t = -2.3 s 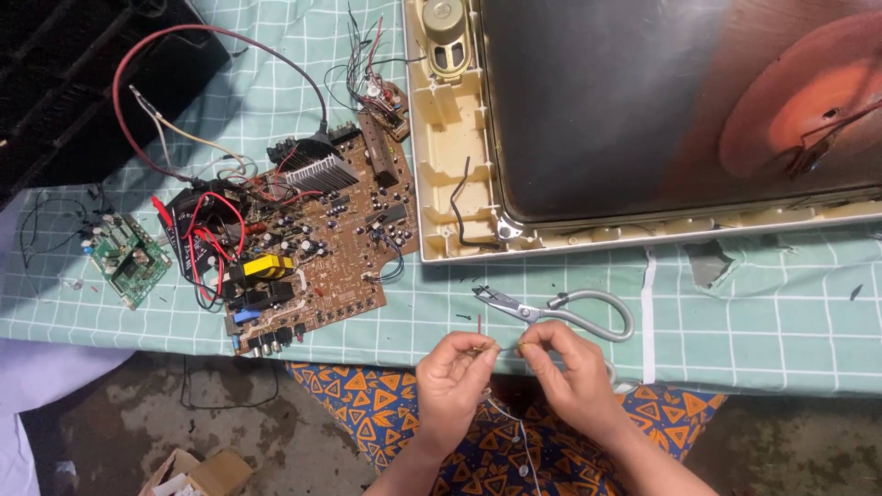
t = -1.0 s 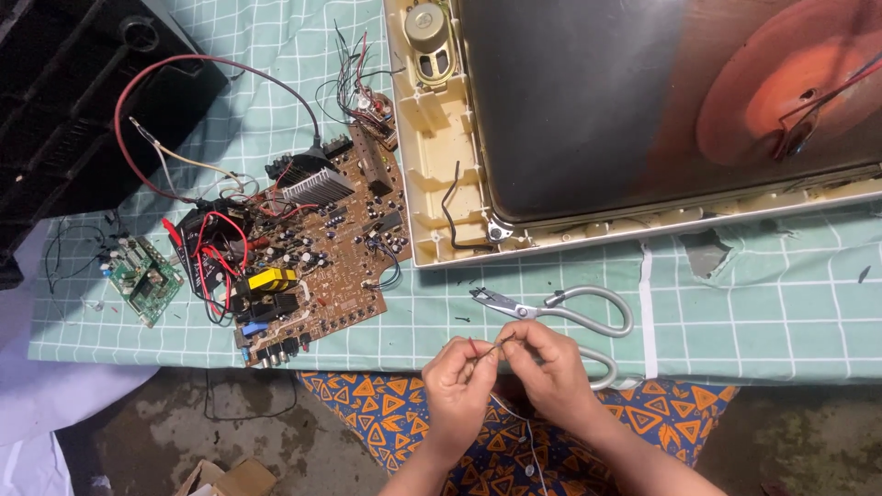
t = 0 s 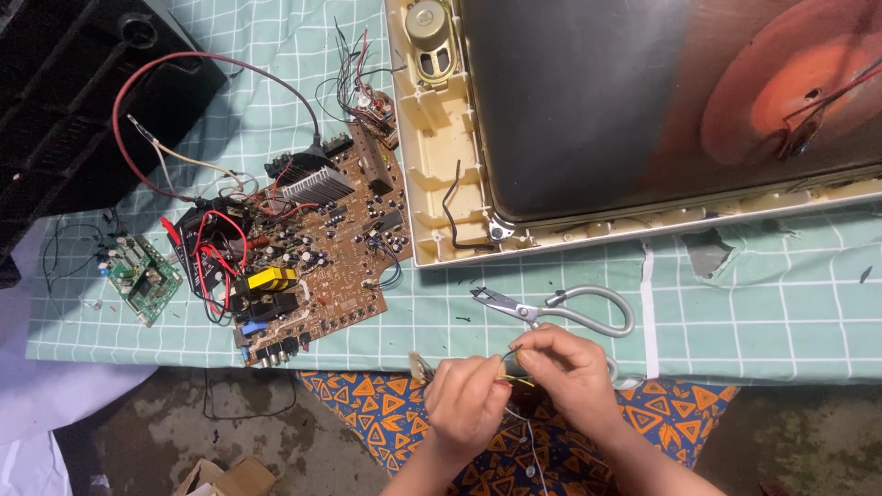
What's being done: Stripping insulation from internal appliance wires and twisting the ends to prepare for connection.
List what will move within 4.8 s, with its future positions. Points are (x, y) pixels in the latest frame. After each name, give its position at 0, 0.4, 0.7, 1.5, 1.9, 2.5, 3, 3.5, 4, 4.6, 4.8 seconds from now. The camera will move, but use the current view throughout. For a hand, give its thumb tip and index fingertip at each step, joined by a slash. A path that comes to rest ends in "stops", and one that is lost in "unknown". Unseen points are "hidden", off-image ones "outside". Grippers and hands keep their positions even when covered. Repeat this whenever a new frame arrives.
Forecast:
short wire harness with white connector: (485, 369) (485, 377) (497, 372) (483, 350) (497, 352) (449, 325) (491, 310) (508, 310) (611, 232) (645, 242) (647, 243)
multicoloured deflection yoke wire bundle: (852, 87) (852, 87) (852, 87) (852, 87) (852, 87) (852, 87) (852, 87) outside outside outside outside
left hand: (501, 367)/(497, 359) (499, 385)/(499, 364) (511, 366)/(515, 359) (496, 352)/(498, 360) (511, 355)/(513, 342) (445, 330)/(459, 328) (492, 322)/(499, 317) (517, 320)/(517, 308) (662, 234)/(667, 220) (695, 256)/(692, 262) (696, 258)/(697, 266)
right hand: (520, 355)/(513, 350) (525, 351)/(523, 350) (540, 333)/(538, 338) (541, 334)/(533, 315) (515, 346)/(516, 341) (530, 324)/(530, 325) (506, 316)/(508, 293) (787, 120)/(808, 104) (718, 200)/(711, 199) (714, 221)/(697, 231) (721, 219)/(704, 237)

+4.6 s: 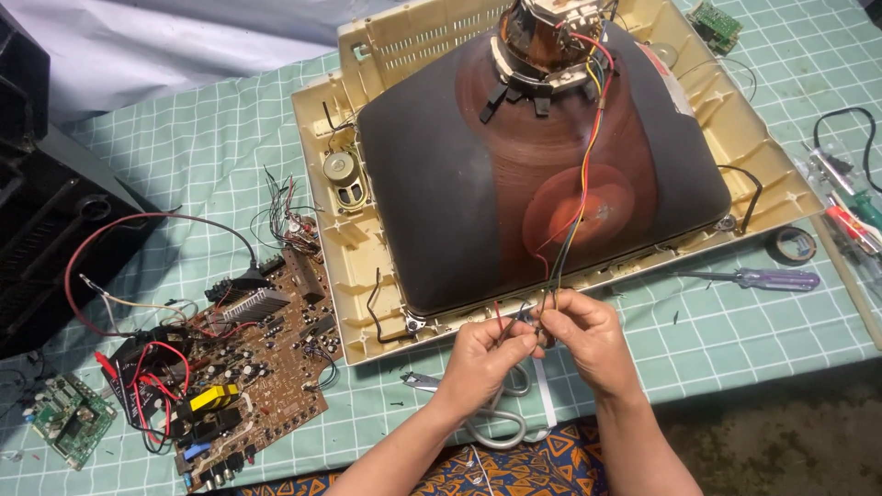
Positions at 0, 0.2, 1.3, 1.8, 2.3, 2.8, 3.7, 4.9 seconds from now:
short wire harness with white connector: (504, 332) (506, 332) (497, 353) (522, 338) (533, 332) (525, 288) (543, 303) (491, 267)
multicoloured deflection yoke wire bundle: (584, 186) (588, 186) (581, 188) (591, 188) (586, 171) (581, 168) (579, 169) (575, 163)
left hand: (535, 338)/(536, 342) (536, 340)/(539, 344) (523, 367)/(524, 376) (526, 331)/(572, 306) (550, 309)/(572, 316) (566, 284)/(568, 281) (568, 277)/(572, 278) (525, 255)/(531, 255)
right hand: (543, 312)/(537, 319) (544, 312)/(540, 324) (536, 312)/(539, 330) (559, 314)/(553, 316) (587, 304)/(578, 329) (589, 283)/(589, 275) (593, 261)/(585, 263) (477, 397)/(479, 363)

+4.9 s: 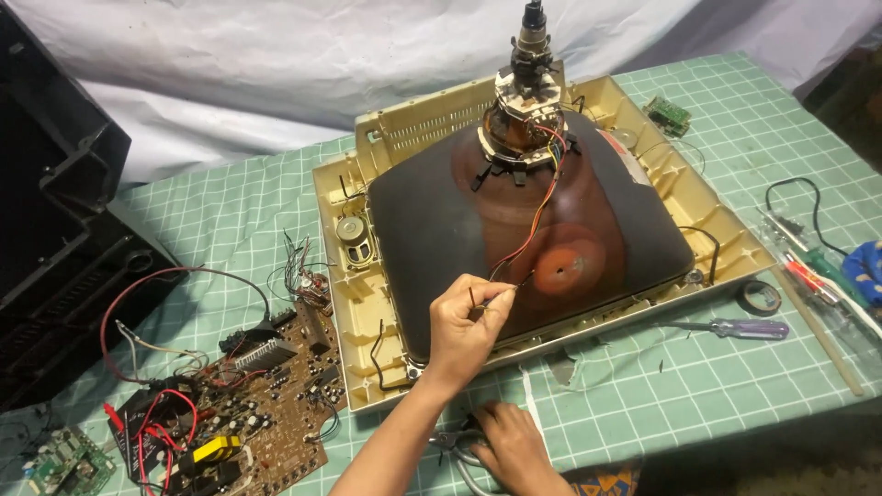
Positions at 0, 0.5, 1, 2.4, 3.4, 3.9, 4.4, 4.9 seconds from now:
short wire harness with white connector: (480, 304) (477, 300) (466, 291) (505, 335) (512, 345) (511, 342) (510, 344) (504, 340)
grey-handled scissors: (462, 445) (466, 445) (519, 445) (542, 352) (553, 357) (548, 352) (550, 353) (557, 353)
left hand: (508, 293)/(513, 294) (505, 290)/(512, 291) (493, 281)/(497, 279) (520, 310)/(526, 285) (530, 319)/(537, 290) (526, 318)/(532, 291) (516, 322)/(531, 294) (519, 316)/(525, 295)
right hand: (474, 448)/(475, 412) (479, 469)/(473, 422) (522, 467)/(529, 408) (514, 372)/(553, 302) (517, 361)/(547, 312) (522, 373)/(550, 311) (513, 366)/(545, 313) (526, 362)/(551, 313)

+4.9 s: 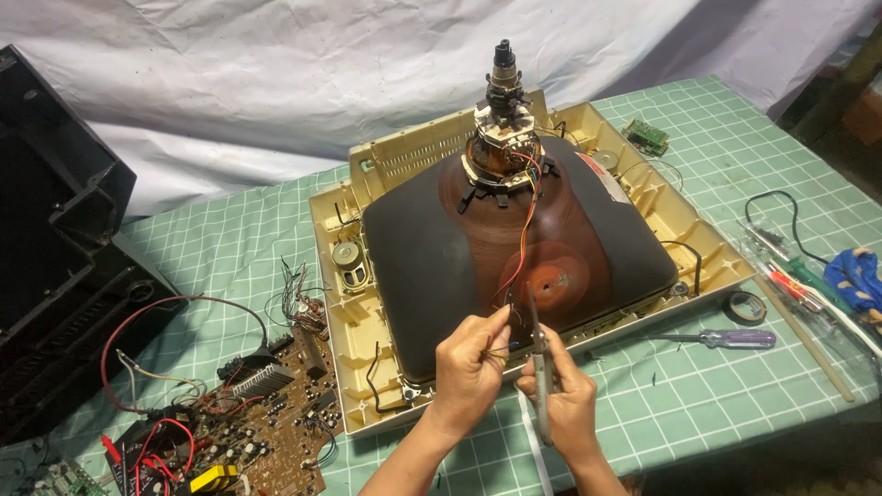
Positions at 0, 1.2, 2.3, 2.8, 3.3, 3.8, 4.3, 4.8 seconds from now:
short wire harness with white connector: (492, 353) (472, 327) (495, 335) (495, 335) (488, 328) (488, 330) (498, 331) (484, 329)
grey-handled scissors: (540, 362) (484, 421) stops
left hand: (506, 330)/(510, 309) (499, 315)/(505, 317) (514, 330)/(513, 339) (512, 329)/(513, 340) (511, 321)/(514, 328) (511, 326)/(514, 329) (512, 326)/(512, 332) (507, 319)/(510, 321)
right hand: (517, 375)/(539, 326) (483, 428)/(485, 408) (532, 318)/(529, 323) (560, 295)/(554, 306) (531, 323)/(529, 305) (526, 319)/(524, 322) (529, 307)/(525, 312) (534, 318)/(528, 303)

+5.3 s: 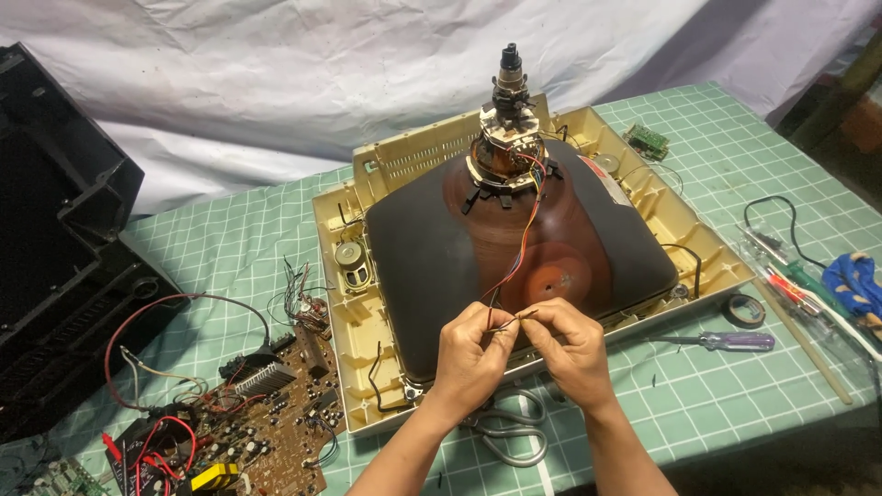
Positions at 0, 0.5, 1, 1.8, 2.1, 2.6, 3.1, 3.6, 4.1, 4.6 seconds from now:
short wire harness with white connector: (493, 328) (496, 328) (508, 338) (503, 351) (495, 355) (498, 356) (509, 356) (500, 356) (497, 356) (460, 330)
left hand: (514, 325)/(513, 334) (508, 329)/(510, 334) (508, 334)/(511, 332) (509, 324)/(511, 329) (496, 328)/(514, 324) (501, 325)/(516, 326) (505, 342)/(519, 343) (512, 326)/(513, 331) (502, 328)/(505, 337) (479, 313)/(486, 310)
right hand: (525, 322)/(521, 322) (528, 326)/(534, 294) (553, 306)/(545, 303) (528, 326)/(525, 324) (530, 326)/(524, 328) (531, 323)/(530, 326) (577, 290)/(571, 292) (537, 321)/(537, 305) (606, 278)/(601, 276) (515, 337)/(520, 333)

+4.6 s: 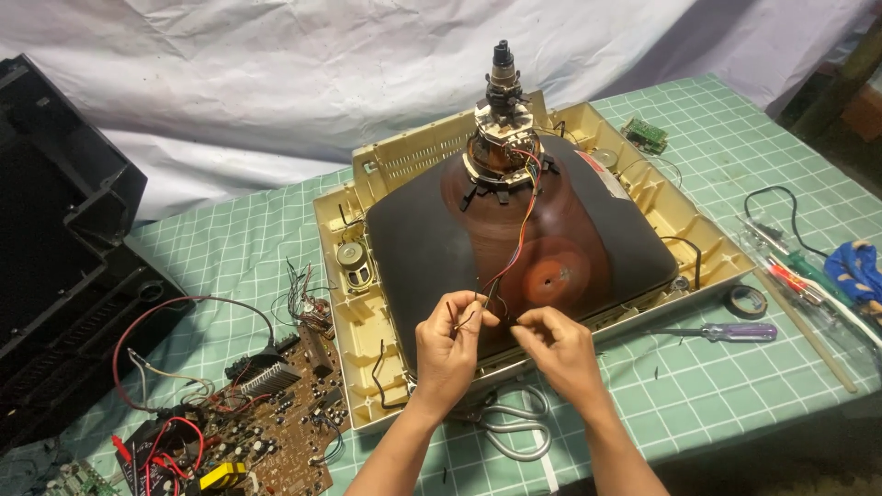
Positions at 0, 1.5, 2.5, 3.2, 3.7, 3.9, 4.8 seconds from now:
short wire harness with white connector: (459, 324) (491, 338) (487, 315) (477, 315) (465, 318) (464, 313) (452, 310)
grey-handled scissors: (493, 416) (493, 416) (493, 416) (493, 416) (493, 416) (493, 416) (532, 384)
left hand: (478, 307)/(484, 304) (516, 321)/(515, 316) (520, 315)/(518, 317) (499, 307)/(492, 321) (492, 307)/(492, 316) (490, 303)/(490, 314) (475, 286)/(482, 300)
right hand: (516, 331)/(520, 327) (549, 369)/(532, 358) (536, 308)/(534, 301) (531, 306)/(526, 301) (533, 350)/(533, 335) (503, 421)/(506, 398) unknown

